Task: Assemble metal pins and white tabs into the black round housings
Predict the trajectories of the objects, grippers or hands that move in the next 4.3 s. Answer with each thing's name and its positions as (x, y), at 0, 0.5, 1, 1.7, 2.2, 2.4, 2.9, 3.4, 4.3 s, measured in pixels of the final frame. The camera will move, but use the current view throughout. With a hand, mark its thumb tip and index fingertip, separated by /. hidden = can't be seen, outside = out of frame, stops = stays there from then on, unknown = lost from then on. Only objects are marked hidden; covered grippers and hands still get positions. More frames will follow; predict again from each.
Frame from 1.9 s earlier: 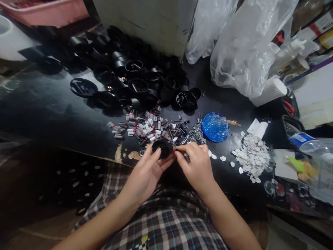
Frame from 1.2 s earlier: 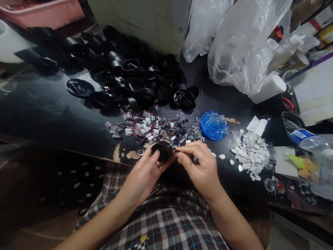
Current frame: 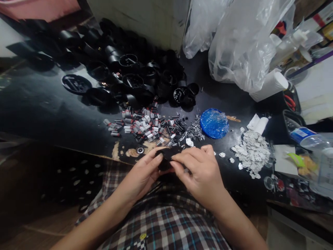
black round housing: (166, 158) (155, 150) (157, 153) (158, 150) (161, 149) (160, 149) (170, 151) (176, 152) (169, 148)
small metal hand tool: (186, 169) (175, 152) (177, 158) (180, 142) (184, 155) (189, 155) (180, 160) (217, 154) (184, 166)
left hand: (164, 153)/(167, 149) (155, 146)/(158, 143) (158, 150)/(161, 145) (159, 148)/(160, 144) (161, 148)/(163, 143) (162, 149)/(164, 144) (172, 159)/(171, 150) (174, 156)/(175, 151) (167, 153)/(169, 148)
right hand: (173, 161)/(172, 160) (178, 161)/(171, 149) (175, 164)/(169, 155) (182, 143)/(182, 144) (176, 152)/(175, 153) (177, 152)/(178, 155) (178, 154)/(176, 158) (205, 150)/(203, 150) (179, 162)/(177, 162)

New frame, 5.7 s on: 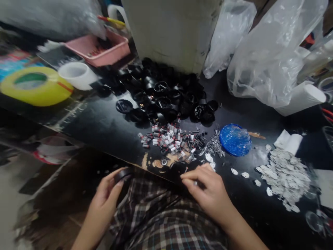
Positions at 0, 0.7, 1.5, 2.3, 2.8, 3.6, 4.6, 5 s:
black round housing: hidden (151, 125) (162, 157) (163, 155) (167, 153) (177, 162) (185, 154) (195, 159)
small metal hand tool: (199, 184) (197, 182) (185, 144) (184, 147) (198, 158) (204, 168) (247, 148) (230, 160)
white and red pin component: hidden hidden hidden hidden (185, 155) (193, 164) (233, 142) (210, 156)
right hand: (184, 181)/(180, 183) (183, 177)/(180, 180) (185, 145)/(184, 141) (187, 147)/(188, 148) (190, 156)/(188, 156) (195, 165)/(196, 165) (237, 143)/(238, 145) (215, 155)/(215, 158)

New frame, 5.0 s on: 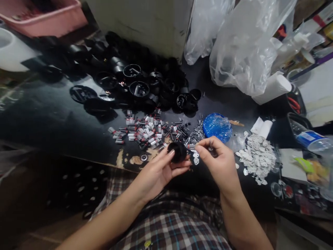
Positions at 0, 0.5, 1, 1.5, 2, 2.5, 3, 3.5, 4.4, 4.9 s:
black round housing: (177, 151) (175, 155) (175, 161) (168, 172) (160, 153) (166, 154) (165, 154) (165, 165) (167, 168) (162, 163)
small metal hand tool: (211, 150) (208, 155) (204, 161) (197, 169) (185, 153) (188, 160) (188, 164) (188, 167) (181, 177) (181, 168)
white and red pin component: (191, 147) (187, 153) (187, 159) hidden hidden hidden hidden hidden hidden hidden
small metal pin: hidden hidden hidden hidden hidden (177, 153) (176, 153) (171, 159) hidden hidden
left hand: (177, 151)/(181, 149) (172, 155)/(176, 149) (173, 159)/(176, 154) (166, 168)/(171, 164) (161, 152)/(163, 146) (167, 153)/(168, 148) (166, 154)/(167, 151) (164, 161)/(167, 154) (166, 164)/(169, 158) (161, 159)/(165, 155)
right hand: (197, 146)/(197, 149) (193, 152)/(194, 154) (188, 163)/(186, 157) (178, 163)/(177, 168) (181, 150)/(182, 150) (179, 156)/(179, 154) (179, 159)/(177, 152) (175, 163)/(172, 160) (176, 171)/(173, 170) (178, 174)/(171, 165)

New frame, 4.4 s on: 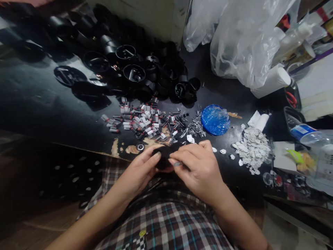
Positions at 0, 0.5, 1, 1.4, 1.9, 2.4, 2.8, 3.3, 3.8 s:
black round housing: (164, 157) (158, 152) (156, 149) (155, 147) (155, 148) (156, 147) (126, 135) hidden (66, 101)
small metal hand tool: (178, 165) (178, 157) (186, 147) (176, 142) (187, 141) (182, 147) (172, 147) (179, 159) (185, 169)
left hand: (163, 152)/(166, 147) (158, 148)/(161, 144) (156, 150)/(157, 143) (156, 145)/(158, 141) (157, 146)/(159, 142) (159, 145)/(160, 139) (125, 132)/(127, 127) unknown
right hand: (173, 159)/(170, 159) (175, 162)/(168, 153) (183, 150)/(179, 150) (178, 142)/(178, 143) (186, 140)/(185, 143) (178, 145)/(180, 148) (162, 146)/(159, 146) unknown

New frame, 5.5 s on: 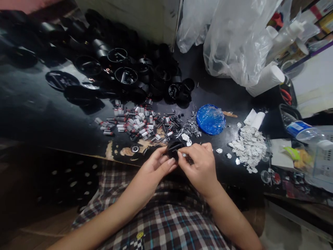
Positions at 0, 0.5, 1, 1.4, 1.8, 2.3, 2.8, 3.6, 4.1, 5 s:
black round housing: (175, 149) (174, 154) (169, 144) (171, 145) (173, 148) (169, 154) hidden hidden hidden hidden
black round housing: (79, 95) (79, 95) (79, 95) (79, 95) (79, 95) (79, 95) (79, 95) (154, 156) (140, 141) (133, 134)
small metal hand tool: (187, 158) (194, 158) (191, 154) (185, 161) (186, 162) (179, 168) (164, 161) (161, 143) (159, 133) (157, 127)
flat white tab: hidden hidden (179, 150) (175, 152) (175, 152) (172, 156) hidden hidden hidden hidden
left hand: (175, 158)/(173, 148) (172, 157)/(173, 150) (165, 148)/(170, 144) (169, 151)/(169, 144) (173, 155)/(172, 149) (172, 155)/(169, 154) (41, 156)/(23, 137) (147, 158)/(149, 147) (133, 140)/(136, 134) (128, 132)/(130, 128)
right hand: (181, 153)/(179, 156) (188, 151)/(184, 152) (183, 150)/(183, 153) (177, 157)/(175, 157) (177, 156)/(175, 157) (171, 162)/(169, 163) (159, 163)/(147, 160) (151, 162)/(145, 148) (157, 134)/(160, 135) (160, 128)/(159, 128)

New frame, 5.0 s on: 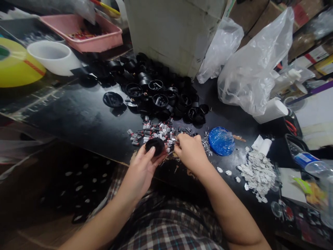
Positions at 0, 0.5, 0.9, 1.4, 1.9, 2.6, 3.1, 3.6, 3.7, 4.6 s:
black round housing: (155, 147) (165, 152) (174, 161) (178, 155) (179, 155) (186, 163) (184, 174) (169, 162) (168, 161) (178, 165)
small metal hand tool: (177, 142) (193, 158) (203, 166) (225, 150) (232, 154) (217, 166) (211, 173) (194, 154) (190, 154) (203, 168)
white and red pin component: hidden (179, 154) (191, 161) (218, 148) (220, 149) (199, 160) (195, 173) hidden hidden hidden
left hand: (157, 145)/(158, 141) (165, 152)/(169, 150) (180, 160)/(178, 155) (185, 155)/(182, 149) (184, 153)/(183, 150) (188, 160)/(190, 155) (187, 170)/(189, 166) (172, 160)/(174, 156) (171, 158)/(173, 155) (177, 160)/(180, 155)
right hand: (179, 144)/(178, 144) (181, 155)/(178, 153) (192, 164)/(194, 165) (220, 147)/(221, 148) (223, 149)/(223, 152) (204, 161)/(205, 163) (200, 174)/(194, 174) (192, 154)/(191, 156) (189, 153)/(191, 154) (190, 164)/(189, 162)

